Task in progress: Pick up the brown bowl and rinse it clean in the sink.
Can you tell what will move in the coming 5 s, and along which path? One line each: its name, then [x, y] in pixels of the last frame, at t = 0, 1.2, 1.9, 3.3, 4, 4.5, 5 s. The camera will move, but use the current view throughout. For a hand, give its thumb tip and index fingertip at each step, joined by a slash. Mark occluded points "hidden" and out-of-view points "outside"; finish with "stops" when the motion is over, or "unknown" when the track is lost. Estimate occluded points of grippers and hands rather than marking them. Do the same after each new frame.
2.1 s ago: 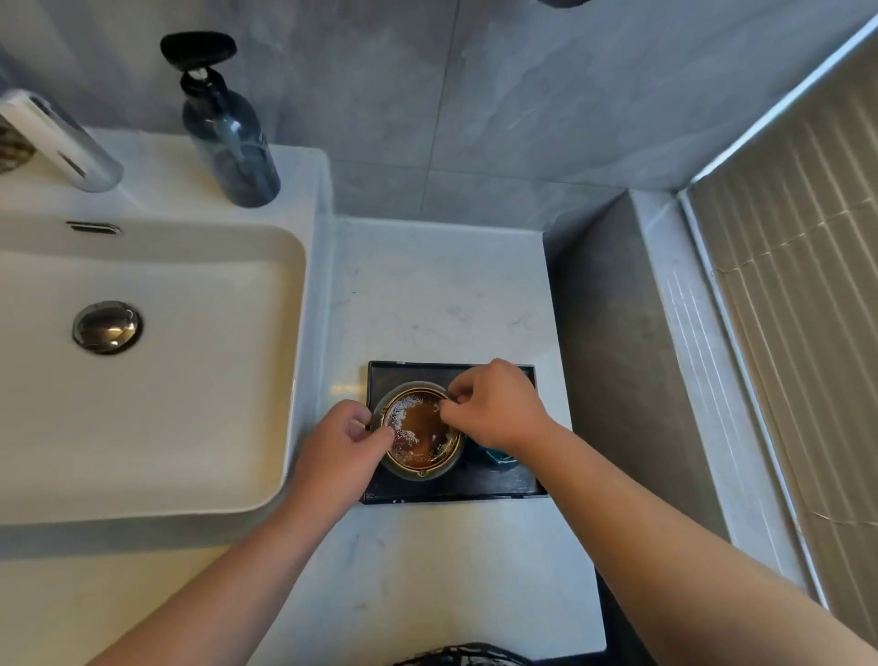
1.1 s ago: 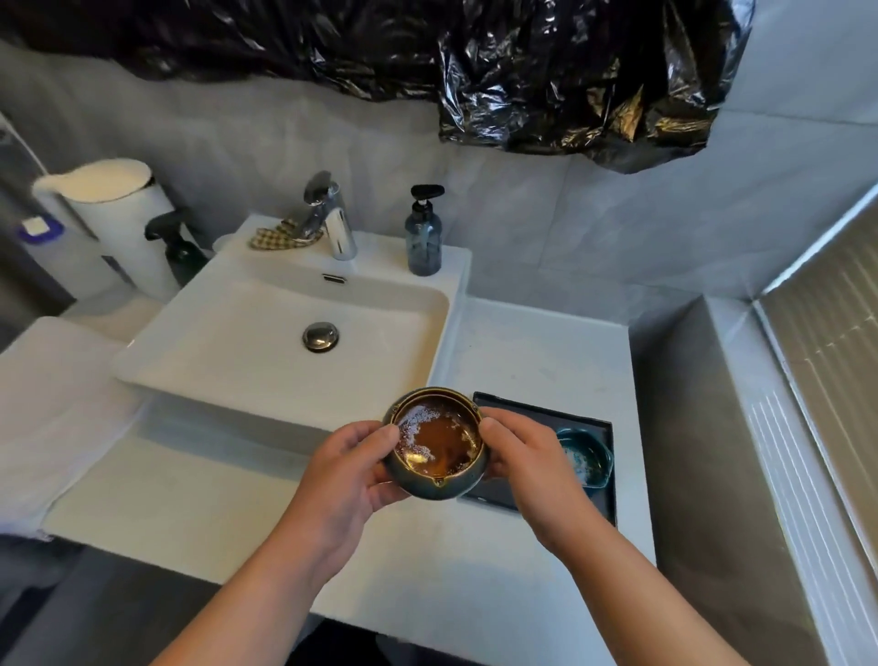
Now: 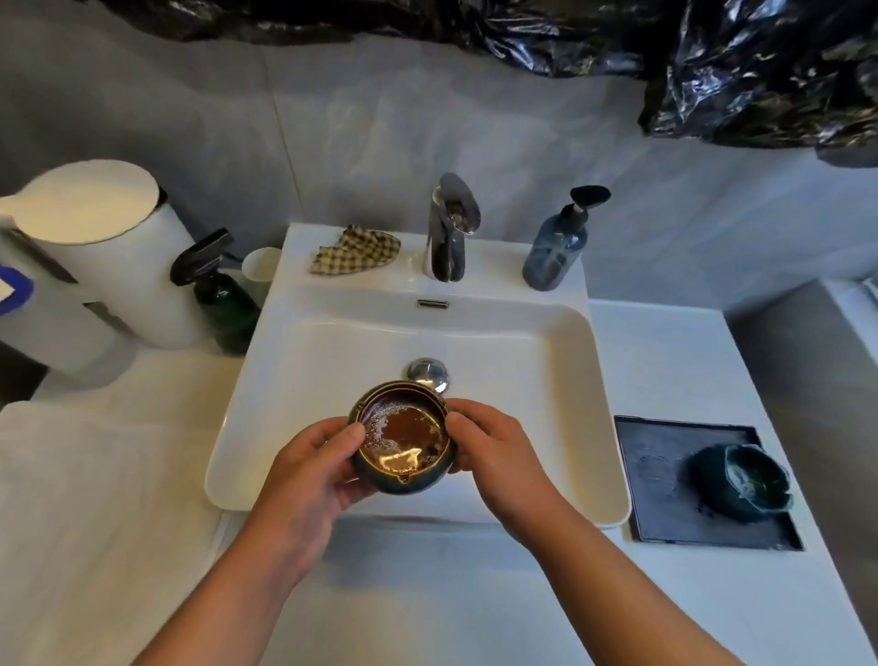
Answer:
brown ceramic bowl: [402, 437] [427, 323] [434, 322] [425, 324] [428, 330] [432, 335] [433, 337]
left hand: [359, 427]/[370, 423] [400, 322]/[402, 316] [406, 321]/[409, 315] [407, 316]/[398, 310] [402, 336]/[403, 329] [410, 321]/[406, 320] [444, 334]/[420, 338]
right hand: [451, 415]/[422, 425] [459, 228]/[455, 207] [456, 208]/[457, 193] [467, 326]/[442, 331] [465, 318]/[448, 313] [465, 328]/[447, 337] [469, 313]/[444, 353]

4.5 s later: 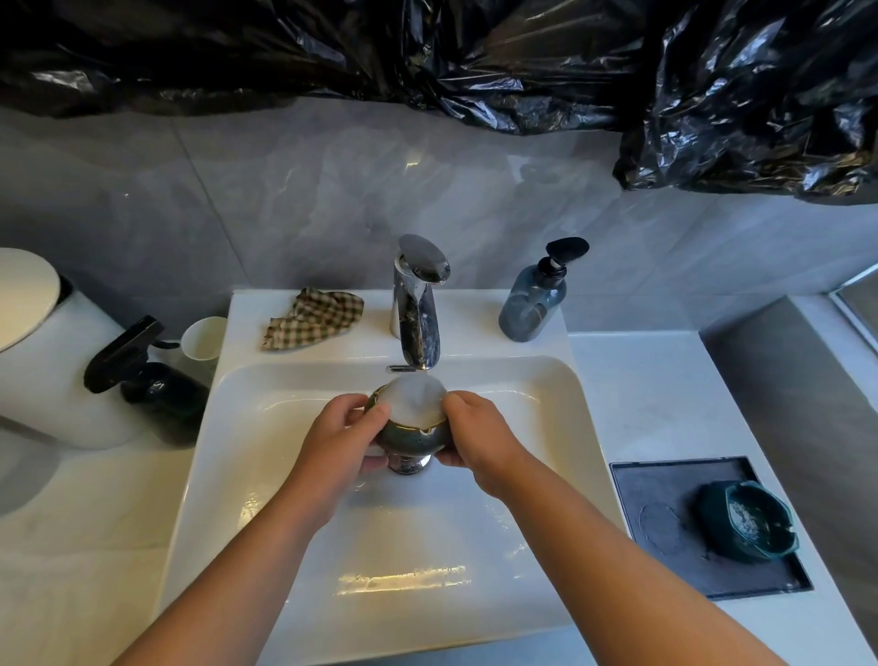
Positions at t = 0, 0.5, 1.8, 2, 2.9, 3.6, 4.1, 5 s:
brown ceramic bowl: [410, 415] [412, 422] [408, 426] [395, 426] [436, 424] [425, 430] [415, 429] [436, 415]
left hand: [383, 405]/[379, 401] [425, 426]/[398, 425] [370, 376]/[383, 414] [368, 379]/[382, 415] [415, 368]/[432, 383] [398, 384]/[427, 400] [395, 376]/[423, 393] [431, 407]/[402, 434]
right hand: [446, 402]/[427, 412] [449, 386]/[425, 435] [436, 387]/[404, 399] [413, 377]/[393, 390] [460, 384]/[436, 397] [447, 376]/[426, 397] [438, 375]/[415, 395] [434, 384]/[409, 402]

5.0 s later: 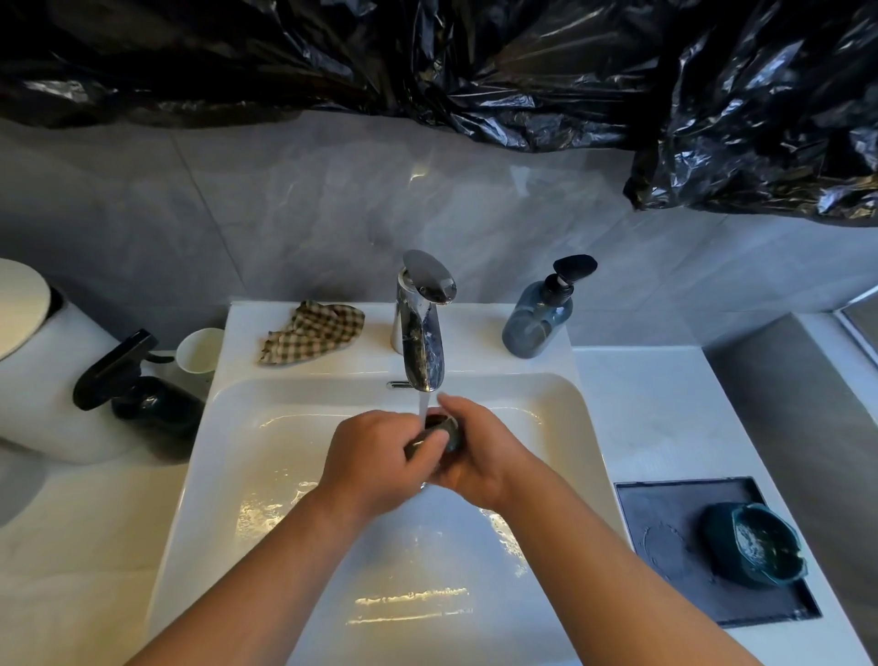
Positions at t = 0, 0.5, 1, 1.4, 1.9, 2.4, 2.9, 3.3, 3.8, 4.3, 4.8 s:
brown ceramic bowl: [439, 437] [419, 426] [411, 436] [409, 439] [416, 431] [411, 432] [418, 435] [409, 434] [414, 451] [386, 444] [394, 449]
left hand: [435, 429]/[404, 456] [390, 422]/[403, 402] [398, 448]/[415, 420] [412, 431]/[427, 433] [401, 429]/[406, 400] [400, 453]/[397, 391] [410, 468]/[399, 395] [365, 401]/[415, 405] [399, 406]/[429, 413] [375, 404]/[410, 406] [374, 412]/[412, 413]
right hand: [437, 403]/[410, 422] [439, 413]/[430, 383] [433, 408]/[417, 382] [418, 417]/[410, 389] [451, 410]/[423, 399] [451, 393]/[406, 407] [437, 407]/[414, 407] [438, 425]/[415, 400] [415, 396]/[398, 408] [401, 418]/[387, 391] [383, 415]/[391, 405]

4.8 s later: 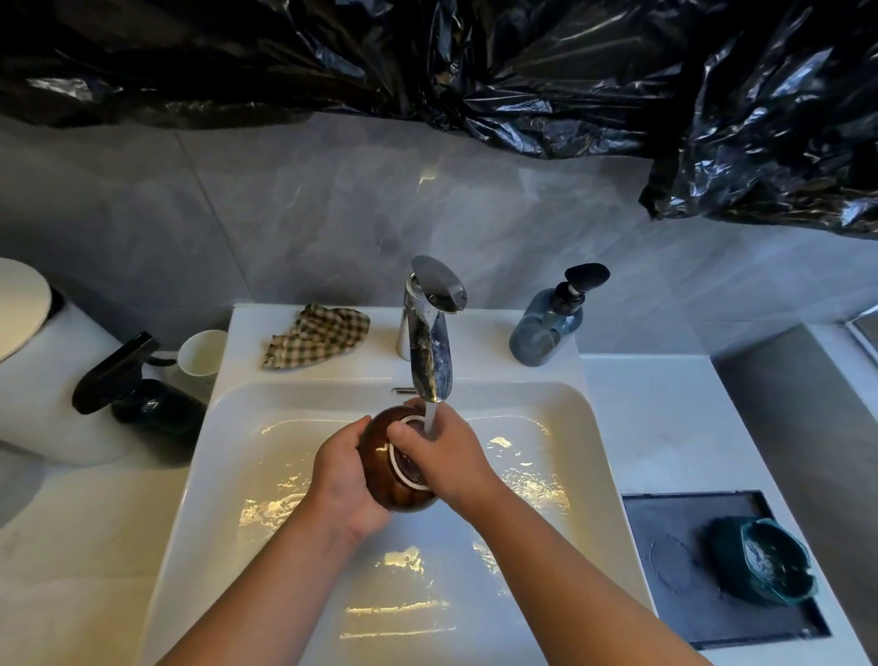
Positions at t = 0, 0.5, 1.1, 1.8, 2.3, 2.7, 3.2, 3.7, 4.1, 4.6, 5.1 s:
brown ceramic bowl: [398, 459] [414, 450] [423, 444] [419, 447] [417, 443] [418, 441] [421, 451] [425, 452] [423, 456] [427, 464] [412, 464]
left hand: [379, 420]/[417, 422] [400, 416]/[434, 411] [433, 421]/[410, 417] [386, 408]/[405, 412] [393, 429]/[412, 428] [395, 447]/[412, 407] [396, 409]/[417, 421] [395, 414]/[421, 424] [392, 420]/[417, 430] [410, 449]/[422, 431] [375, 439]/[403, 438]
right hand: [388, 424]/[396, 414] [408, 439]/[424, 402] [456, 426]/[430, 415] [425, 442]/[429, 415] [432, 477]/[417, 413] [457, 425]/[435, 442] [481, 359]/[481, 327] [429, 337]/[426, 280] [445, 384]/[434, 321] [466, 414]/[426, 438] [451, 434]/[417, 440]

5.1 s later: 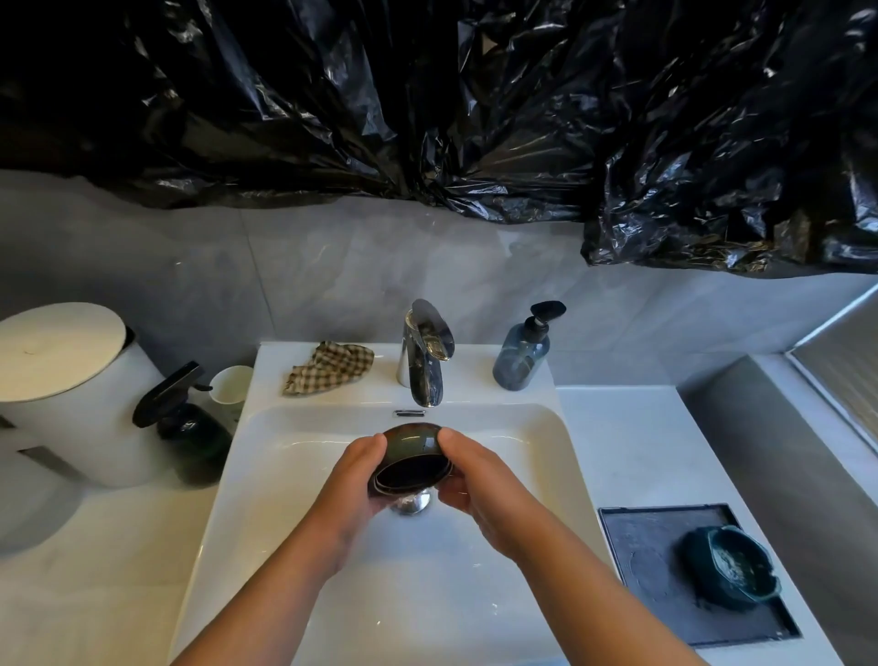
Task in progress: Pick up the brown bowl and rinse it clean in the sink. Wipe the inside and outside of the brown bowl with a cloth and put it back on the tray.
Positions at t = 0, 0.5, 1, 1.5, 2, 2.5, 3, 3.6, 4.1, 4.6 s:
brown ceramic bowl: [412, 459] [418, 452] [419, 455] [408, 459] [419, 443] [411, 461] [414, 472] [426, 478] [381, 455] [294, 455]
left hand: [381, 439]/[404, 441] [405, 460]/[398, 423] [421, 508]/[401, 416] [404, 469]/[393, 408] [400, 459]/[387, 400] [387, 438]/[400, 448] [384, 432]/[390, 473] [419, 465]/[415, 437] [330, 408]/[381, 429] [263, 431]/[288, 434]
right hand: [443, 432]/[415, 438] [452, 428]/[428, 435] [448, 430]/[427, 417] [439, 442]/[424, 418] [445, 437]/[440, 403] [439, 432]/[420, 446] [442, 419]/[430, 471] [446, 448]/[427, 488] [425, 416]/[407, 479] [353, 416]/[354, 437]

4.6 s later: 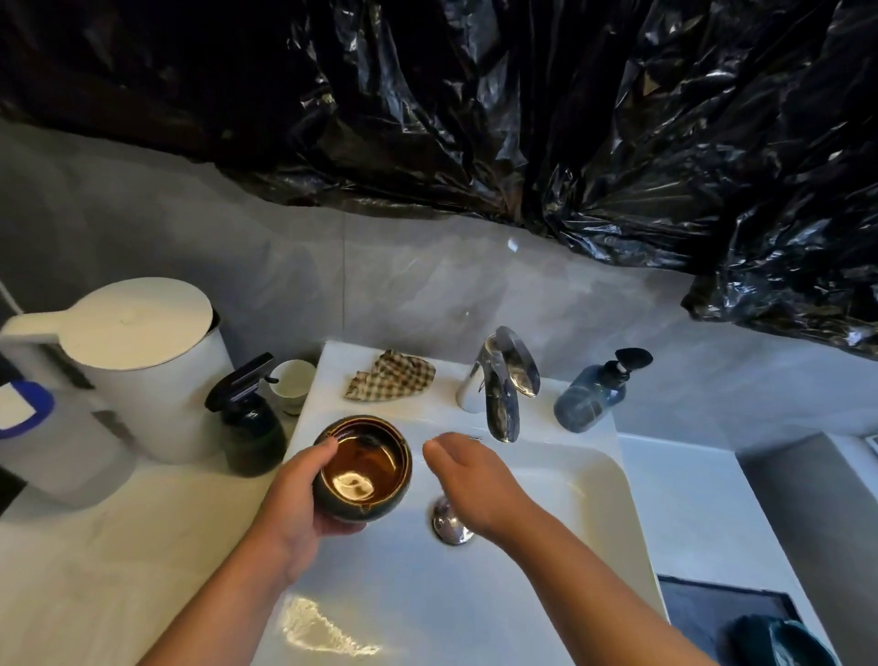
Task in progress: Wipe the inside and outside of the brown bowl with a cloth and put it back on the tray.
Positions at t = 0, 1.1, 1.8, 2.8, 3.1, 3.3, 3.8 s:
brown ceramic bowl: [362, 468] [329, 453] [440, 531] [448, 554] [440, 549] [451, 551] [455, 549]
checkered cloth: [390, 376] [398, 440] [487, 579] [484, 570] [467, 607] [445, 650] [466, 603]
left hand: [336, 439]/[357, 444] [303, 431]/[321, 429] [437, 495]/[441, 484] [451, 501]/[483, 502] [440, 497]/[475, 513] [450, 498]/[493, 529] [445, 491]/[484, 490]
right hand: [428, 438]/[422, 459] [404, 416]/[411, 427] [487, 510]/[474, 528] [487, 582]/[474, 532] [465, 619]/[432, 555] [451, 618]/[430, 600] [463, 603]/[428, 568]

